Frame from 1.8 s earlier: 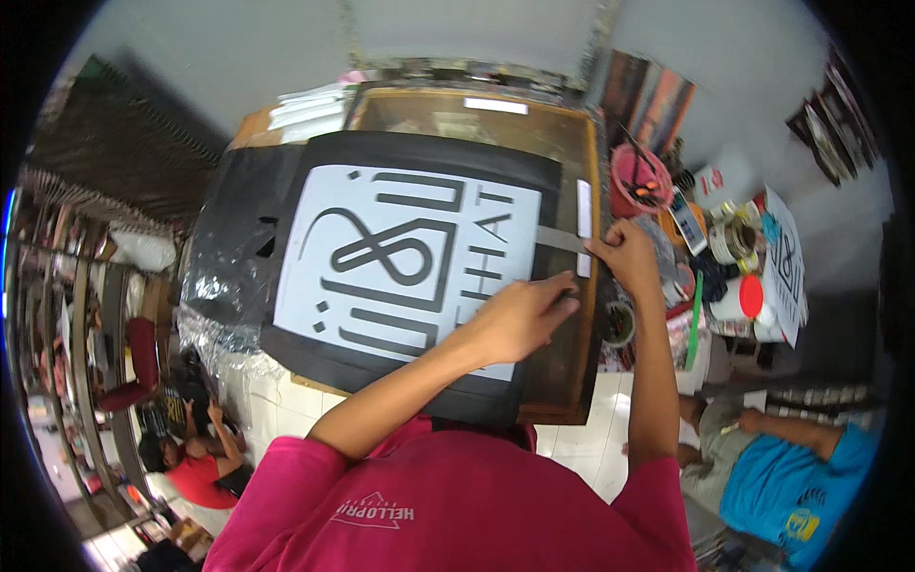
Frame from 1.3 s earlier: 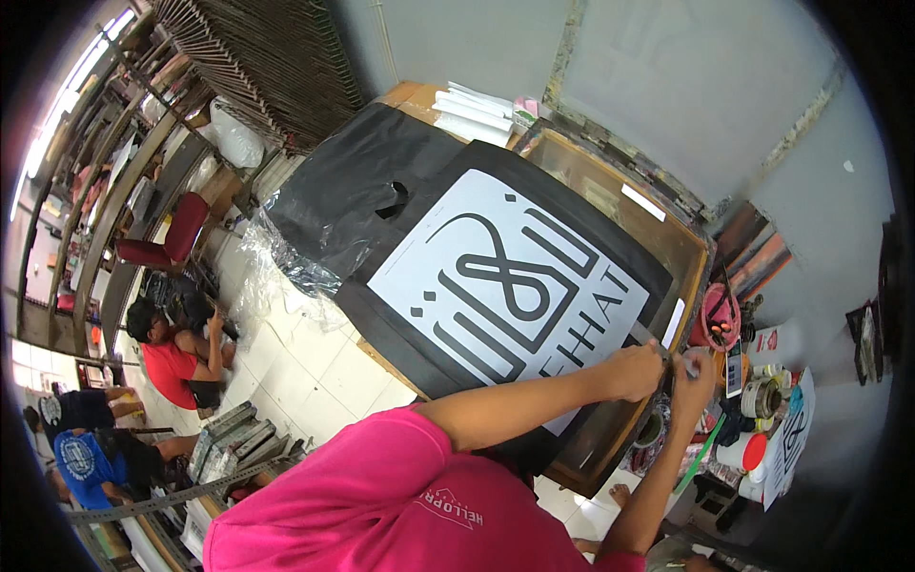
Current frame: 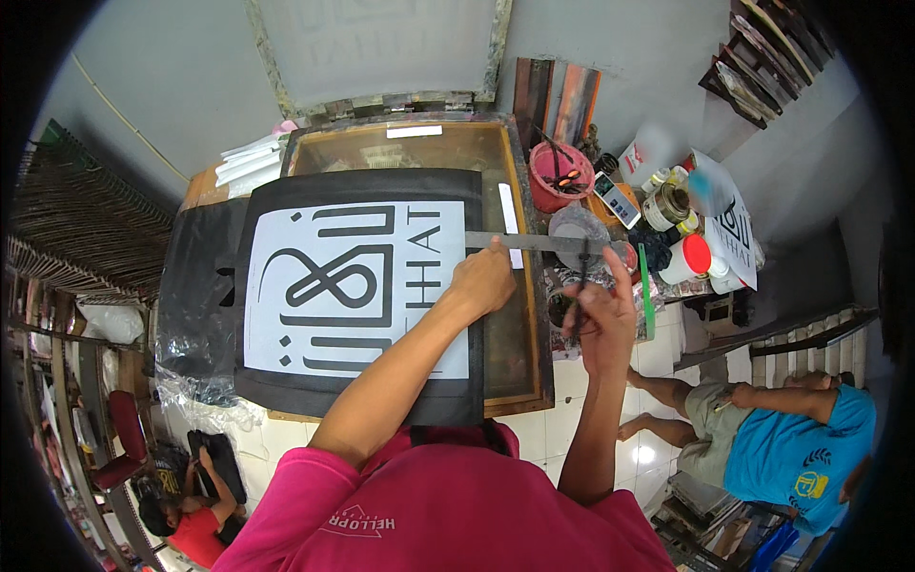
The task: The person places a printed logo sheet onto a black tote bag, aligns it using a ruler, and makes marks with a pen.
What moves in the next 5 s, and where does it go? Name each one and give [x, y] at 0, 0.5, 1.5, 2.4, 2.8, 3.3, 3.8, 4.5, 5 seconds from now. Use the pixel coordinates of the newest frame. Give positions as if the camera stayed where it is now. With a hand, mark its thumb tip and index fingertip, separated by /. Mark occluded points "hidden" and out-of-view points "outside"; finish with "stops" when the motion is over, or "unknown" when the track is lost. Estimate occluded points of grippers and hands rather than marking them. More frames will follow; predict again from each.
steel ruler: [550, 243] [549, 244] [541, 253] [532, 255] stops
black pen: [582, 283] [618, 275] [567, 244] [573, 246] [575, 251] stops
left hand: [509, 264]/[497, 240] [507, 277]/[503, 259] [492, 292]/[490, 273] [496, 317]/[479, 268] stops
right hand: [596, 297]/[596, 264] [600, 250]/[602, 242] [536, 257]/[548, 241] [551, 272]/[553, 243] [560, 272]/[555, 246] [572, 273]/[558, 247] stops

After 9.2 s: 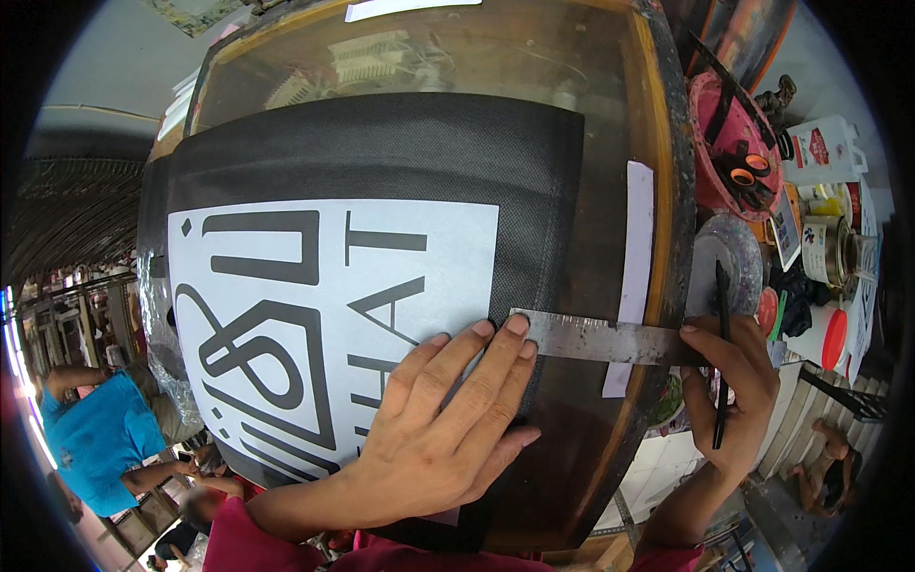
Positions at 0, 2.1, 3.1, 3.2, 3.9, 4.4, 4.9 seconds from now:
black pen: [725, 355] [727, 352] [727, 350] [726, 349] [725, 349] [725, 350] [681, 269]
left hand: [516, 438]/[522, 356] [517, 435]/[520, 353] [526, 436]/[523, 353] [526, 436]/[522, 353] [524, 433]/[520, 350] [532, 420]/[520, 350] [547, 404]/[528, 360]
right hand: [698, 380]/[695, 334] [699, 381]/[696, 329] [701, 378]/[697, 328] [700, 378]/[696, 328] [699, 378]/[695, 326] [709, 372]/[709, 317] [651, 281]/[636, 271]

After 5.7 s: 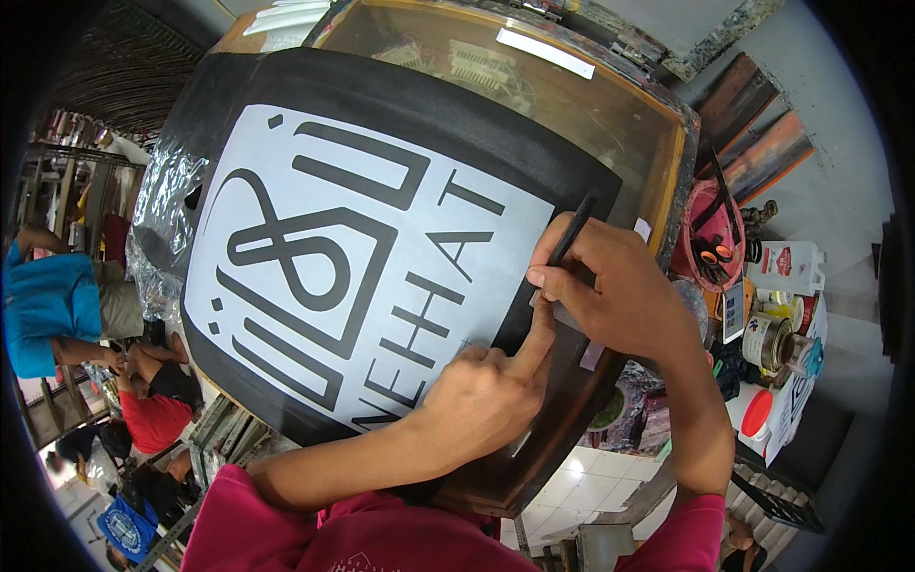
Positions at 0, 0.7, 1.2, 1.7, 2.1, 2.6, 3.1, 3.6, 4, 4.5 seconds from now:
steel ruler: [569, 317] [563, 317] [599, 330] [634, 342] [621, 336] [644, 331] [567, 427] [548, 443] stops
black pen: [568, 240] [553, 249] [550, 252] [755, 390] [672, 368] [689, 425] [625, 466] [607, 464] stops
left hand: [518, 376]/[527, 345] [513, 382]/[529, 337] [515, 380]/[524, 347] [521, 364]/[534, 318] [517, 360]/[533, 312] [469, 345]/[486, 308] [428, 455]/[444, 416] [447, 471]/[465, 440] [453, 468]/[468, 431] [457, 471]/[471, 428]
right hand: [542, 272]/[547, 264] [535, 278]/[541, 270] [534, 283]/[538, 276] [726, 349]/[734, 335] [653, 377]/[670, 344] [665, 396]/[688, 374] [580, 459]/[613, 449] [562, 462]/[596, 449] stops

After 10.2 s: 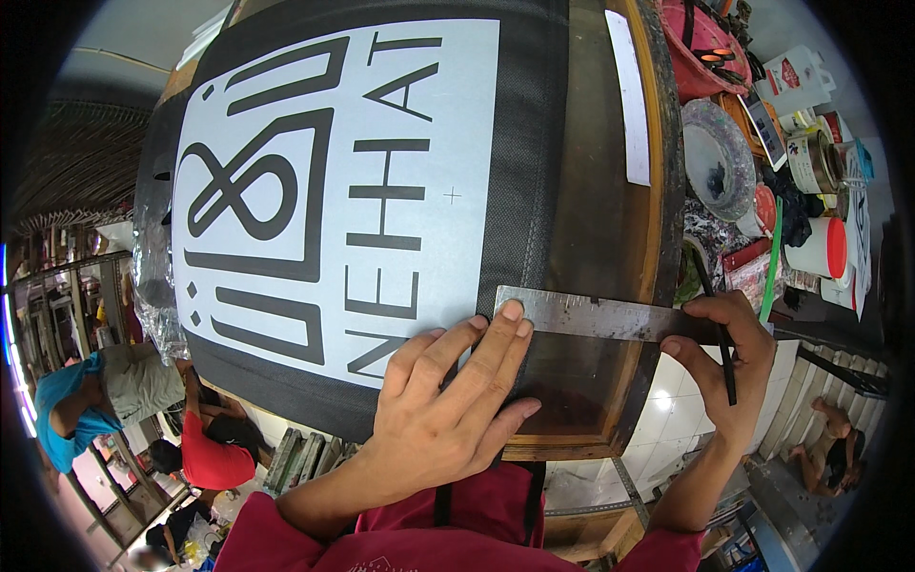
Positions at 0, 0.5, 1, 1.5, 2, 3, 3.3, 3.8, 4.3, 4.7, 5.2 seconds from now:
steel ruler: [622, 319] [623, 318] [623, 318] [624, 318] [623, 317] [579, 316] [567, 314] [592, 319] [619, 323] [640, 327] [634, 329]
black pen: [721, 329] [721, 328] [721, 326] [722, 327] [722, 325] [539, 201] [523, 212] [490, 298] [487, 283] [754, 239] [730, 343]
left hand: [523, 406]/[517, 330] [523, 404]/[517, 331] [523, 404]/[518, 331] [523, 405]/[517, 331] [523, 404]/[516, 331] [551, 399]/[522, 354] [548, 401]/[519, 362] [541, 403]/[523, 383] [545, 400]/[521, 371] [542, 405]/[522, 340] [544, 437]/[533, 370]
right hand: [663, 344]/[693, 310] [663, 343]/[693, 310] [664, 343]/[693, 308] [663, 342]/[692, 309] [664, 342]/[693, 309] [507, 269]/[507, 259] [498, 282]/[498, 267] [486, 327]/[479, 300] [480, 325]/[474, 292] [684, 251]/[674, 204] [700, 354]/[712, 322]

